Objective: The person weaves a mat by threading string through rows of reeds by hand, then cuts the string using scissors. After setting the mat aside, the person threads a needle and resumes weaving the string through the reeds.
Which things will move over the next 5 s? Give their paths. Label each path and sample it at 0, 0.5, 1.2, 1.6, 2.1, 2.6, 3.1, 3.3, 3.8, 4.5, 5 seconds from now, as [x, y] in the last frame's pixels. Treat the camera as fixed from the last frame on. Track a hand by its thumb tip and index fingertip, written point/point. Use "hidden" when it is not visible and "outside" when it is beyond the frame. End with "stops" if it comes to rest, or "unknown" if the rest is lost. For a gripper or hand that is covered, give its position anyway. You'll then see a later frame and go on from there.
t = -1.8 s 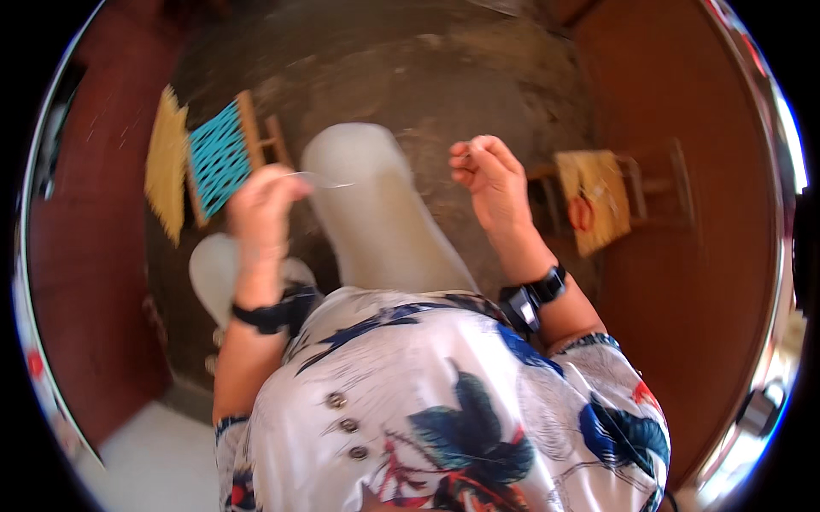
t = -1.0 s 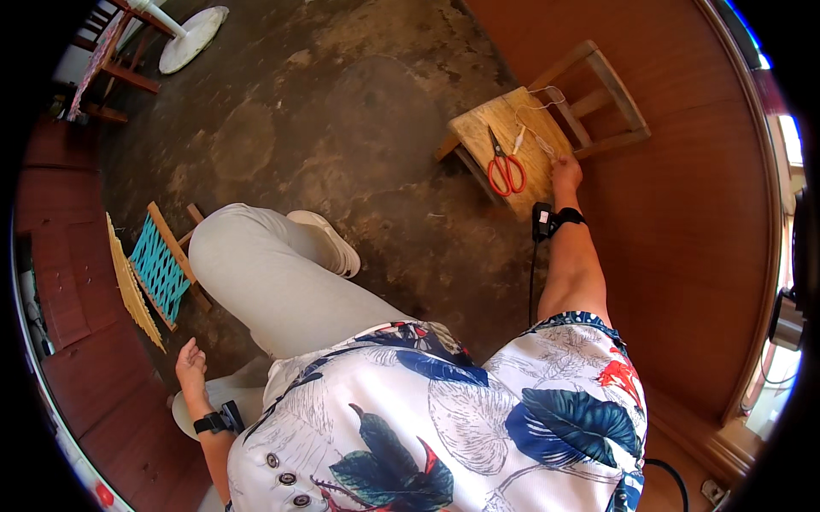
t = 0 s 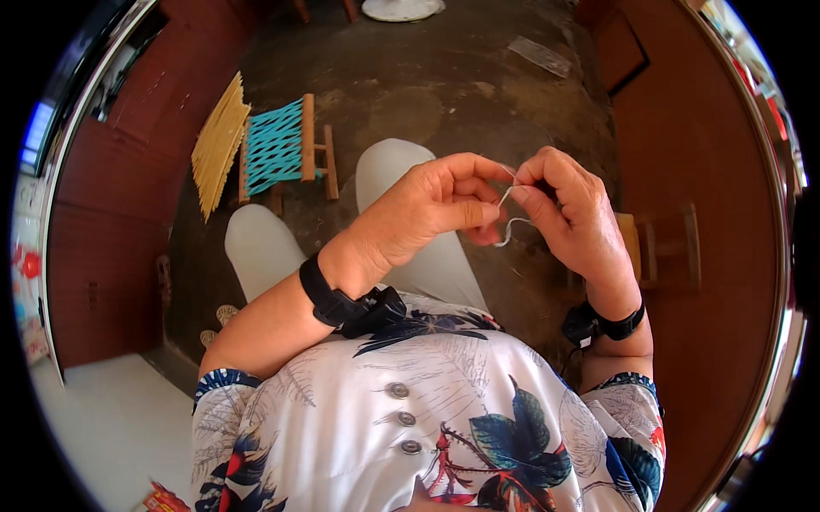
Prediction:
long white string: [507, 220] [447, 185] [401, 230] [405, 224] [425, 162] [231, 215] [302, 213] [300, 196] [267, 221] [234, 248] [261, 200]
metal sewing needle: [510, 172] [446, 151] [425, 141] [412, 143] [601, 162] [601, 140] [601, 115] [600, 104] hidden hidden hidden
left hand: [493, 204]/[511, 174] [431, 186]/[437, 192] [405, 191]/[405, 191] [391, 166]/[392, 165] [218, 119]/[227, 116] [141, 181]/[142, 172] [263, 147]/[268, 149] [241, 203]/[249, 208] [218, 449]/[215, 435] [198, 196]/[196, 194] [230, 206]/[226, 206]
right hand: [521, 189]/[530, 184] [451, 169]/[455, 176] [438, 145]/[439, 162] [412, 154]/[405, 150] [609, 156]/[613, 161] [679, 271]/[677, 275] [653, 157]/[655, 149] [600, 113]/[597, 109] [384, 113]/[386, 110] [259, 167]/[260, 151] [248, 192]/[243, 181]

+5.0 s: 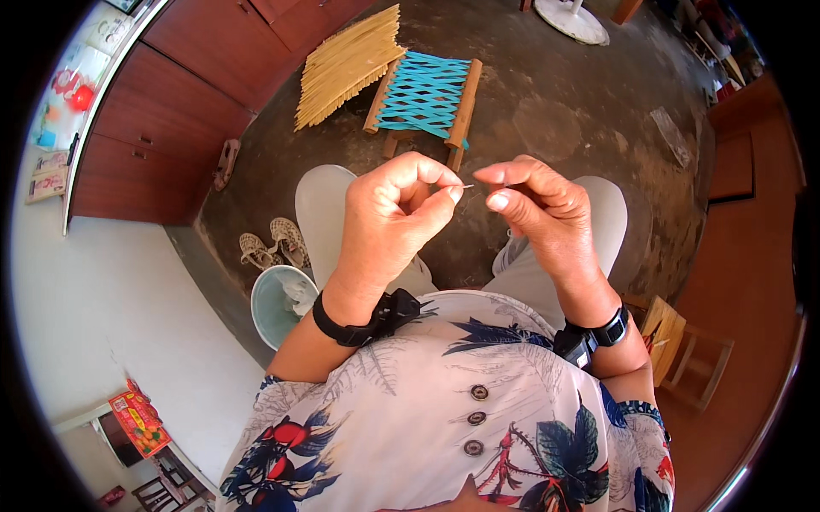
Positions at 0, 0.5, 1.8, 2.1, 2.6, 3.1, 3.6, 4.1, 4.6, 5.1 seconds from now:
long white string: [464, 187] [481, 198] [479, 231] [479, 232] [477, 233] [479, 235] [479, 234] [470, 236] [458, 187] [445, 184]
metal sewing needle: hidden [502, 182] [475, 193] [474, 195] [473, 196] [472, 195] [471, 195] [474, 194] [494, 178] [569, 188]
left hand: [453, 190]/[450, 189] [472, 201]/[471, 193] [461, 189]/[459, 189] [459, 185]/[461, 190] [456, 188]/[457, 188] [459, 187]/[458, 188] [461, 184]/[460, 185] [465, 181]/[466, 183] [439, 156]/[446, 157] [327, 179]/[333, 186]
right hand: [489, 193]/[485, 176] [489, 192]/[503, 194] [478, 210]/[478, 203] [480, 211]/[479, 204] [478, 213]/[477, 206] [476, 212]/[478, 207] [476, 212]/[479, 207] [480, 204]/[482, 199] [508, 186]/[511, 184] [576, 194]/[577, 194]

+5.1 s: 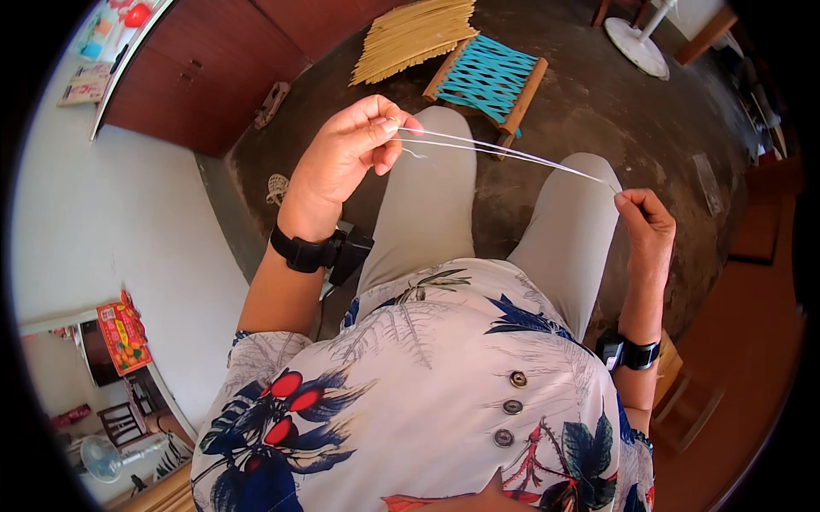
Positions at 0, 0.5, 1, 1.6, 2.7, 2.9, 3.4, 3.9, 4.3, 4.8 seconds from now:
long white string: [506, 151] [494, 196] [481, 198] [485, 198] [460, 154] [453, 192] [473, 203] [479, 206] [505, 151] [505, 170]
metal sewing needle: [614, 188] [600, 226] [596, 232] [594, 232] [567, 225] [507, 225] hidden hidden hidden hidden
left hand: [396, 116]/[400, 125] [405, 184]/[404, 183] [393, 187]/[395, 188] [400, 179]/[400, 175] [365, 105]/[377, 101] [424, 106]/[434, 92] [493, 139]/[498, 110] [501, 150]/[504, 148] [489, 153]/[489, 149] [493, 165]/[494, 162]
right hand: [619, 196]/[620, 196] [603, 231]/[605, 232] [599, 237]/[601, 237] [597, 237]/[599, 236] [574, 230]/[576, 228] [547, 216]/[545, 196] [503, 165]/[501, 143] [520, 142]/[516, 141] [532, 142]/[525, 134] [518, 154]/[511, 161]

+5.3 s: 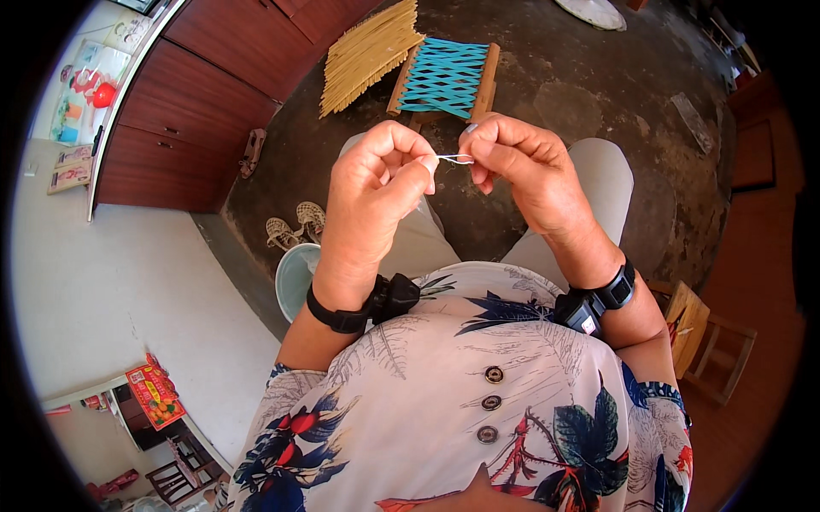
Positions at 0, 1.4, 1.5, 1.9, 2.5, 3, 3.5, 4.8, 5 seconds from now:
long white string: [452, 159] [533, 208] [535, 213] [562, 222] [591, 231] [600, 204] hidden [593, 224] [580, 218]
stick spool of white string: hidden [688, 333] [688, 333] [688, 333] [688, 333] [688, 333] [688, 333] [646, 198] [620, 193]
left hand: [428, 158]/[427, 160] [528, 179]/[529, 179] [530, 175]/[532, 178] [571, 175]/[566, 180] [596, 190]/[594, 191] [582, 183]/[581, 182] [595, 215]/[594, 210] [608, 183]/[608, 188] [597, 177]/[597, 183]
right hand: [477, 144]/[468, 151] [552, 168]/[549, 168] [551, 184]/[549, 181] [572, 213]/[578, 210] [612, 212]/[620, 213] [621, 212]/[634, 204] [616, 225]/[625, 223] [640, 202]/[627, 205] [619, 194]/[603, 198]

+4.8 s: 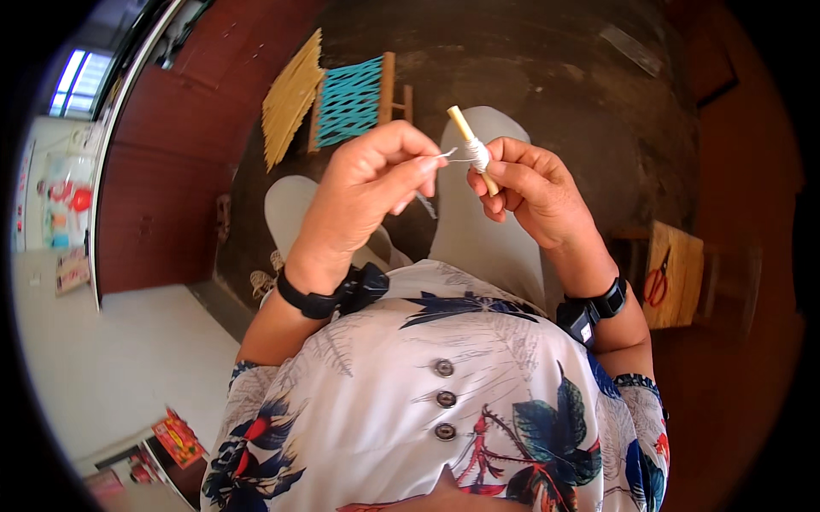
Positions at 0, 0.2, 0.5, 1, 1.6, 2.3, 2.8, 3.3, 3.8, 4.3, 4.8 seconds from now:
long white string: [429, 205] [410, 205] [398, 205] [387, 213] [383, 206] [381, 198] [345, 153] [315, 102] [336, 88] [376, 62] [402, 74]
metal sewing needle: hidden hidden hidden hidden hidden hidden [424, 154] [419, 54] outside outside [420, 10]
stick spool of white string: [475, 152] [433, 163] [412, 170] [406, 176] [581, 116] hidden hidden hidden hidden hidden hidden
left hand: [429, 157]/[437, 162] [410, 158]/[419, 163] [386, 157]/[397, 157] [379, 161]/[389, 163] [368, 157]/[376, 160] [372, 138]/[382, 142] [263, 123]/[270, 119] [245, 142]/[251, 139] [303, 131]/[308, 136] [314, 106]/[319, 110] [295, 126]/[303, 132]
right hand: [494, 157]/[483, 166] [457, 161]/[445, 171] [436, 167]/[423, 179] [428, 174]/[417, 183] [592, 134]/[584, 131] [670, 201]/[677, 193] [420, 154]/[421, 170] [424, 54]/[424, 56] outside [408, 3]/[409, 6] [418, 22]/[420, 24]

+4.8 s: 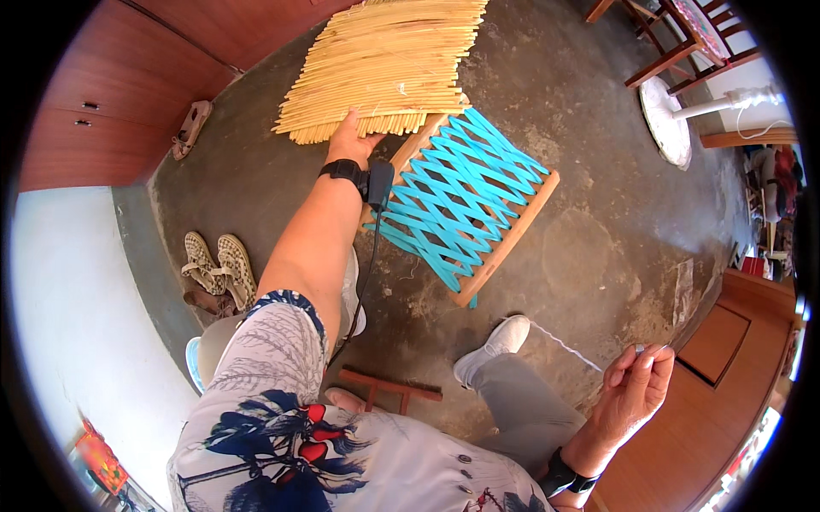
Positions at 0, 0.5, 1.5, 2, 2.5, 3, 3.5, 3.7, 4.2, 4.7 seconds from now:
reed mat: [381, 67] [367, 60] [301, 352] [390, 432] [391, 417] [398, 410] [379, 392] [339, 404] [313, 440] [327, 429]
long white string: [566, 347] [574, 343] outside outside hidden hidden hidden hidden [450, 507] hidden
metal sewing needle: [665, 347] [647, 333] outside hidden hidden hidden hidden hidden [372, 473] hidden
left hand: [354, 102]/[357, 110] [357, 85]/[352, 86] [166, 397]/[168, 344] [243, 369]/[268, 341] [252, 407]/[265, 370] [272, 402]/[275, 365] [271, 402]/[267, 368] [281, 434]/[278, 399] [324, 483]/[324, 475] [341, 456]/[336, 449]
right hand: [647, 347]/[645, 352] [634, 336]/[630, 341] outside [427, 496]/[434, 494] [420, 462]/[429, 462] [420, 463]/[430, 462] [437, 439]/[448, 438] [432, 451]/[448, 448] [378, 485]/[388, 487] outside

